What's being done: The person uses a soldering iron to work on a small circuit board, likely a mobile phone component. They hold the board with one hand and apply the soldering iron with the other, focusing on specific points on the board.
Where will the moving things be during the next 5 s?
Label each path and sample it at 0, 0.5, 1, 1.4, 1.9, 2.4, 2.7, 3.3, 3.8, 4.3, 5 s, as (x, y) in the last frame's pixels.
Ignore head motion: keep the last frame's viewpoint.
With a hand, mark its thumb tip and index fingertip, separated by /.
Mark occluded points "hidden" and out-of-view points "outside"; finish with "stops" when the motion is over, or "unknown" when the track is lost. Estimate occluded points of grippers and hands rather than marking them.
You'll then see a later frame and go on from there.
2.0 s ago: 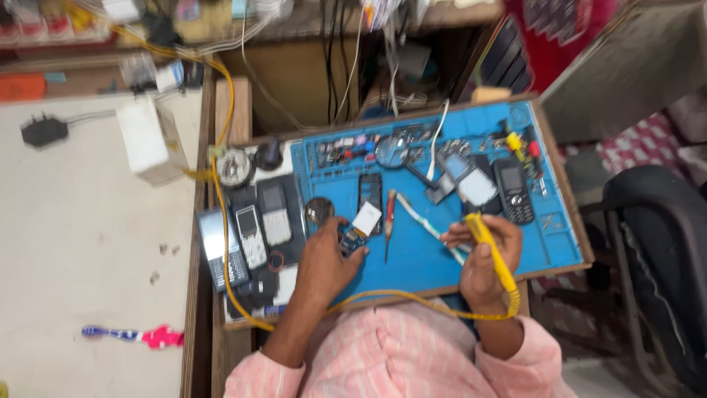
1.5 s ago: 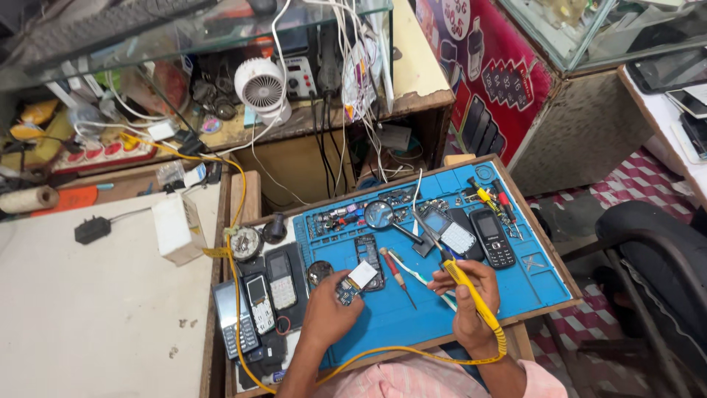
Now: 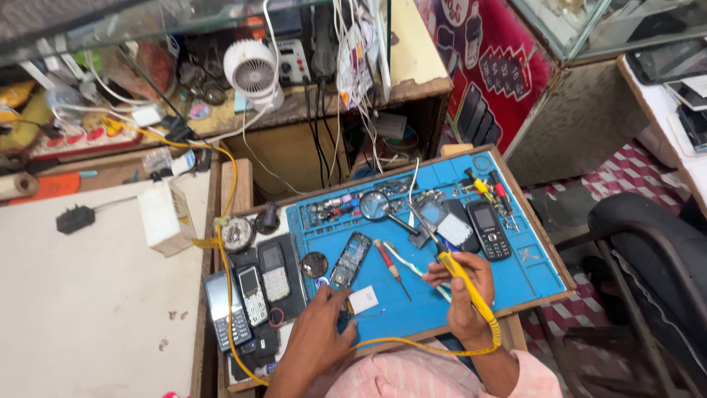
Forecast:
left hand: (353, 324)/(347, 292) (359, 321)/(346, 291) (356, 322)/(352, 305) (353, 316)/(354, 310) (353, 322)/(352, 315) (352, 315)/(351, 309) (348, 312)/(345, 302) (353, 313)/(349, 301) (351, 307)/(349, 300) (352, 306)/(349, 304) (356, 308)/(350, 310)

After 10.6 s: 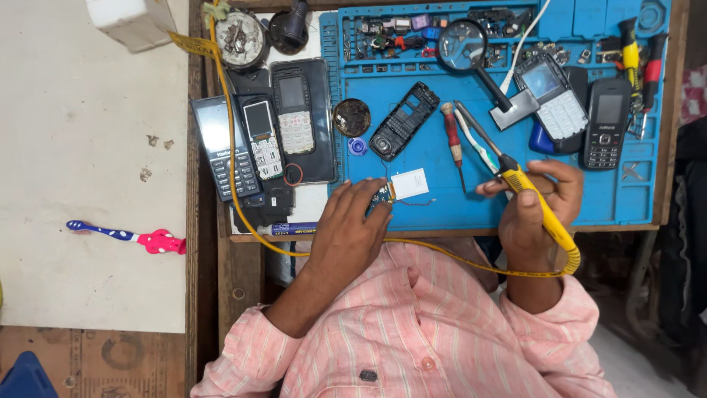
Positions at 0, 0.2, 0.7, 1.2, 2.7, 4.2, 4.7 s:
yellow soldering iron: (523, 187) (541, 181) (573, 161) (587, 168) (599, 178) (437, 136) (413, 122)
metal tweezers: hidden hidden hidden hidden (543, 180) (394, 127) (379, 120)
right hand: (529, 195)/(534, 170) (541, 188)/(546, 164) (600, 150)/(566, 153) (622, 159)/(590, 156) (574, 179)/(578, 172) (420, 138)/(423, 142) (405, 136)/(398, 130)

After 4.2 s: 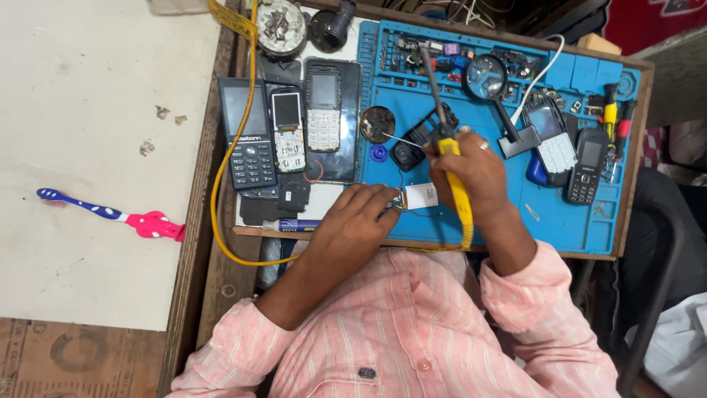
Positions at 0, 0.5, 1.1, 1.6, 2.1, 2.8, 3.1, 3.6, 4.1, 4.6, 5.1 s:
yellow soldering iron: (451, 158) (427, 142) (426, 141) (436, 143) (491, 208) (463, 224) (456, 226) (461, 225) (458, 227) stops
metal tweezers: (412, 143) (398, 134) (398, 134) (402, 137) (454, 200) (433, 209) (431, 211) (431, 211) (430, 215) stops
right hand: (431, 158)/(440, 160) (414, 154)/(415, 146) (414, 155)/(413, 146) (420, 151)/(424, 146) (462, 206)/(481, 209) (447, 227)/(453, 223) (443, 233)/(446, 228) (445, 229)/(453, 227) (444, 242)/(448, 230) stops

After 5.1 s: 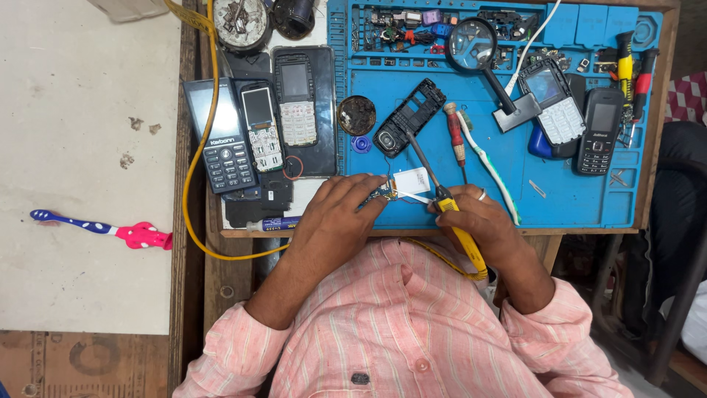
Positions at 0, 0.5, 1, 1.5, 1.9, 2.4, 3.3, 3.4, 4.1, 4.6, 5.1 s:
yellow soldering iron: (451, 212) (446, 211) (543, 192) (558, 216) (496, 236) (475, 230) (467, 232) (467, 233) (471, 235) (473, 238) (470, 227)
metal tweezers: (423, 199) (421, 198) (509, 169) (528, 173) (517, 171) stops
right hand: (441, 228)/(442, 219) (438, 223)/(435, 214) (518, 192)/(530, 194) (539, 234)/(558, 202) (485, 240)/(492, 215) (464, 229)/(468, 213) (452, 230)/(461, 216) (452, 230)/(461, 216) (459, 232)/(465, 217) (460, 233)/(467, 221) (457, 227)/(465, 211)

